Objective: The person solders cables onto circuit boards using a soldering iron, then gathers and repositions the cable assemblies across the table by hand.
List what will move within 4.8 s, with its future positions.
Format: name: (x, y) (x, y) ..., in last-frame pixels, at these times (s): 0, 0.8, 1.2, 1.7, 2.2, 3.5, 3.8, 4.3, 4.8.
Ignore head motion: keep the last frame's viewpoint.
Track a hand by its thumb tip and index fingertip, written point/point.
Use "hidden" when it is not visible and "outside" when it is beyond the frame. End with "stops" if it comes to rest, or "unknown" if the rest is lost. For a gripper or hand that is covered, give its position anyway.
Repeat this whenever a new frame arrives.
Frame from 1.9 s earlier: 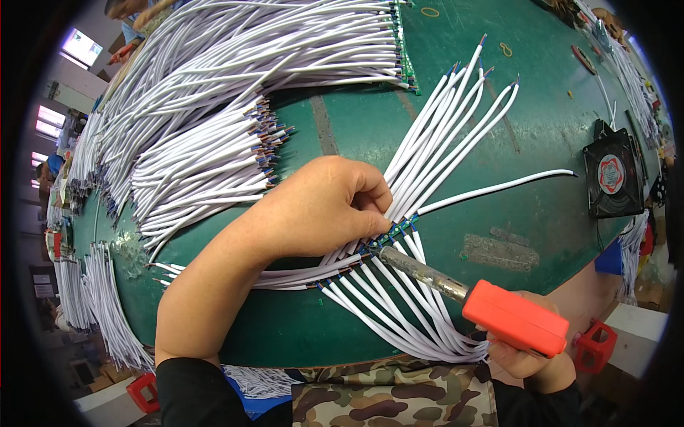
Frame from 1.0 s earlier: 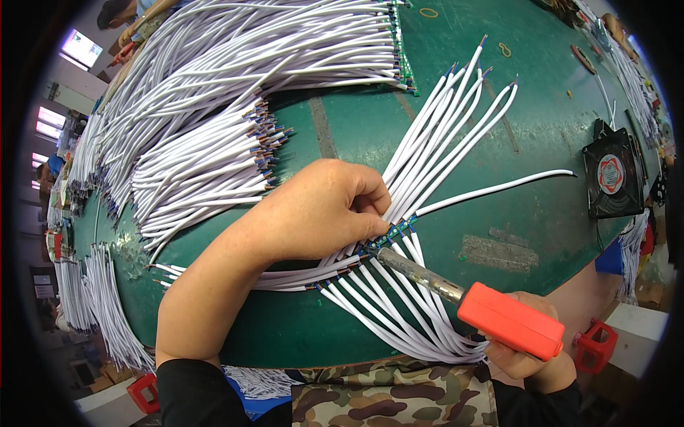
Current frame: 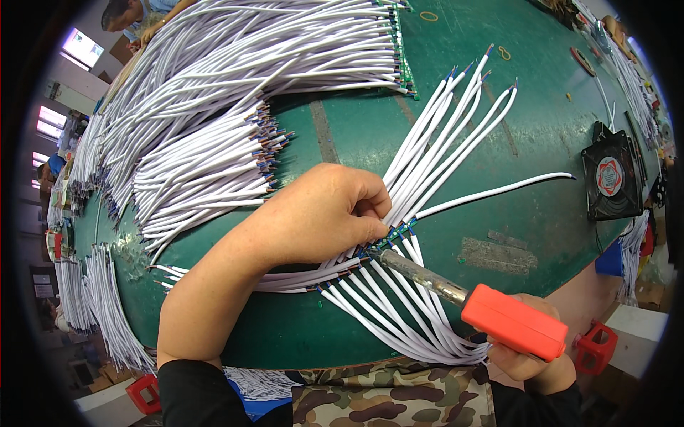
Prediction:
red soldering gun: (489, 313) (484, 312) (484, 311) (481, 311) (484, 310) (503, 313) (502, 314) (506, 313) (510, 311)
right hand: (493, 340)/(493, 334) (489, 338)/(483, 329) (487, 339)/(484, 328) (486, 339)/(482, 328) (487, 342)/(488, 325) (506, 344)/(517, 301) (490, 350)/(518, 299) (488, 352)/(514, 300) (492, 354)/(522, 302)

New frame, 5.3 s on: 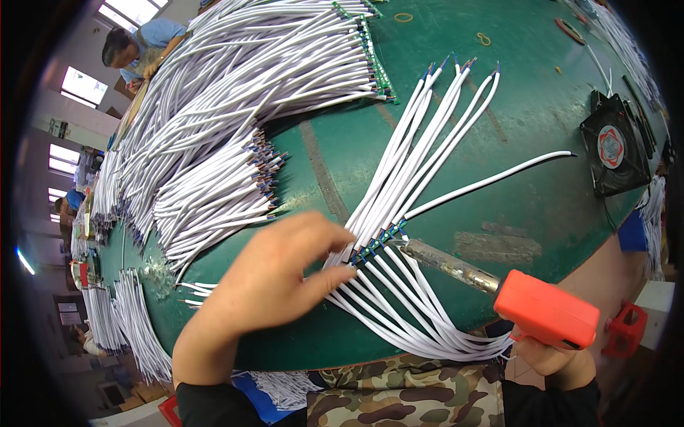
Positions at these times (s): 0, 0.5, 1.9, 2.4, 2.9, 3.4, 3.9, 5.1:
red soldering gun: (520, 299) (516, 300) (489, 305) (486, 304) (480, 307) (481, 306) (508, 303) (520, 295)
white cable: (208, 286) (245, 284) (253, 284) (254, 284) (255, 284) (255, 284) (255, 286) (234, 288)
left hand: (344, 268)/(346, 244) (333, 283)/(346, 267) (336, 283)/(353, 262) unknown
right hand: (508, 344)/(512, 304) (502, 344)/(512, 295) (501, 331)/(489, 321) (496, 330)/(486, 318) (480, 344)/(486, 292) (481, 341)/(485, 292) (504, 334)/(506, 329) (505, 346)/(515, 301)

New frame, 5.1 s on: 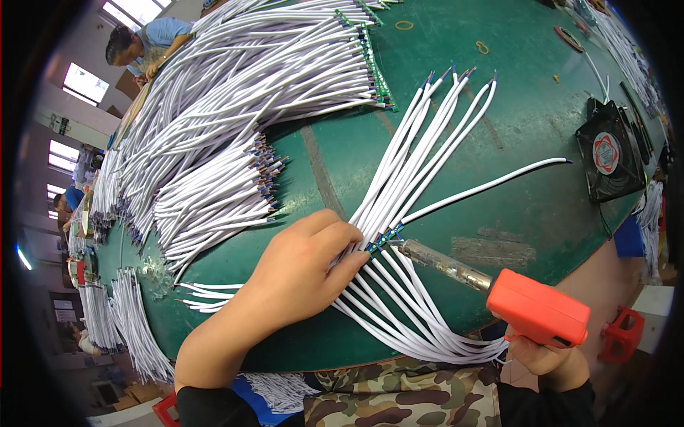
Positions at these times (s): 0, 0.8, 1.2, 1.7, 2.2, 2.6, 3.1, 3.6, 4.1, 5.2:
red soldering gun: (515, 299) (525, 294) (527, 291) (529, 291) (534, 291) (533, 290) (532, 290) (531, 291) (532, 288) (534, 285)
white cable: (417, 155) (403, 151) (399, 152) (402, 152) (401, 150) (400, 154) (401, 157) (401, 156) (400, 161) (395, 150)
white cable: (235, 287) (273, 290) stops
left hand: (358, 257)/(355, 240) (344, 234)/(354, 207) (342, 231)/(357, 203) (357, 251)/(357, 224) (349, 233)/(359, 194) (336, 260)/(353, 245) (353, 269)/(367, 254) (330, 252)/(362, 239) (351, 261)/(362, 245) (358, 217)/(359, 206)
right hand: (501, 349)/(510, 305) (513, 341)/(512, 312) (515, 338)/(521, 319) (517, 337)/(524, 322) (521, 336)/(526, 322) (522, 336)/(527, 322) (519, 344)/(524, 301) (520, 334)/(525, 322) (521, 334)/(524, 321) (521, 344)/(525, 298)

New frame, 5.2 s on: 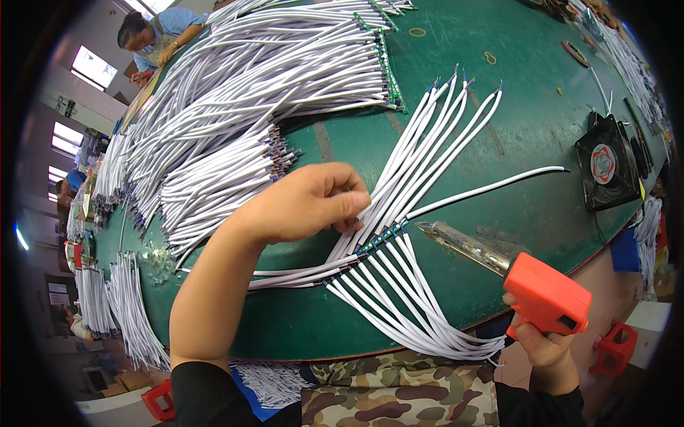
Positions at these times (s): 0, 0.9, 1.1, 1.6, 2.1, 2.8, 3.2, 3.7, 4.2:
red soldering gun: (529, 284) (534, 283) (532, 284) (514, 293) (514, 295) (547, 280) (544, 281) (527, 294) (496, 311)
white cable: (404, 149) (400, 124) (407, 144) (415, 148) (437, 156) (457, 190) stops
left hand: (366, 209)/(367, 200) (369, 222)/(368, 215) (370, 224)/(367, 220) (371, 234)/(369, 224) (374, 234)/(373, 222) (380, 238)/(386, 223) (379, 239)/(387, 223) (378, 241)/(386, 227) (377, 245)/(385, 231)
right hand: (516, 340)/(521, 296) (520, 327)/(524, 316) (517, 341)/(522, 298) (499, 335)/(504, 326) (501, 341)/(505, 328) (532, 336)/(533, 280) (528, 332)/(525, 291) (512, 339)/(510, 312) (491, 328)/(491, 327)

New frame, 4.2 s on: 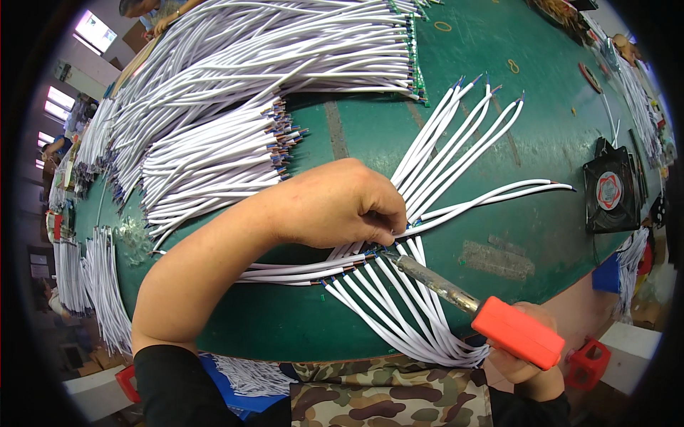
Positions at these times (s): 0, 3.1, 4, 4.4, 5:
red soldering gun: (497, 322) (497, 304) (539, 302) (555, 303) (567, 296)
left hand: (385, 245)/(395, 231) (385, 245)/(391, 235) (387, 248)/(391, 236) (368, 226)/(376, 213) (404, 225)/(422, 199)
right hand: (491, 338)/(492, 338) (482, 345)/(487, 318) (515, 355)/(523, 306) (528, 354)/(532, 308) (548, 344)/(546, 297)

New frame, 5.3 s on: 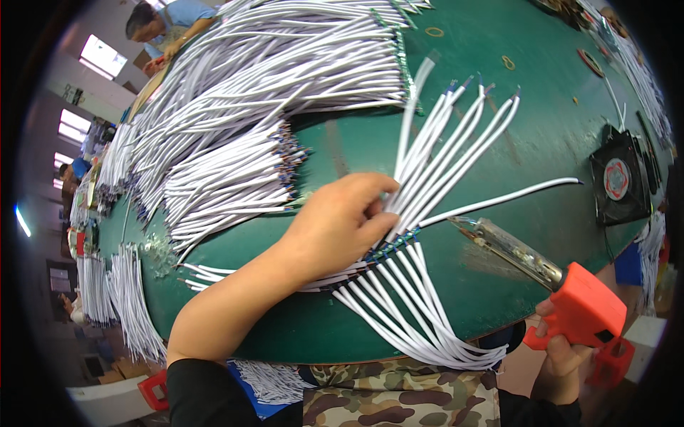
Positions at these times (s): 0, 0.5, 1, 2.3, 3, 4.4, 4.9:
red soldering gun: (573, 294) (575, 292) (574, 301) (525, 302) (506, 299) (495, 298) (499, 300)
white cable: (403, 144) (412, 162) stops
white cable: (219, 270) (219, 270) (219, 270) (256, 274) (256, 272) (262, 270) (262, 269)
white cable: (235, 217) (199, 240) (275, 206) (253, 214) stops
left hand: (390, 220)/(391, 190) (276, 222)/(278, 211) (272, 192)/(277, 178) (359, 267)/(374, 253) (358, 269)/(377, 256) (356, 273)/(378, 257) (360, 275)/(378, 258)
right hand: (552, 345)/(556, 290) (556, 340)/(558, 298) (553, 349)/(558, 307) (511, 344)/(516, 332) (497, 345)/(497, 319) (488, 346)/(491, 314) (490, 349)/(493, 316)

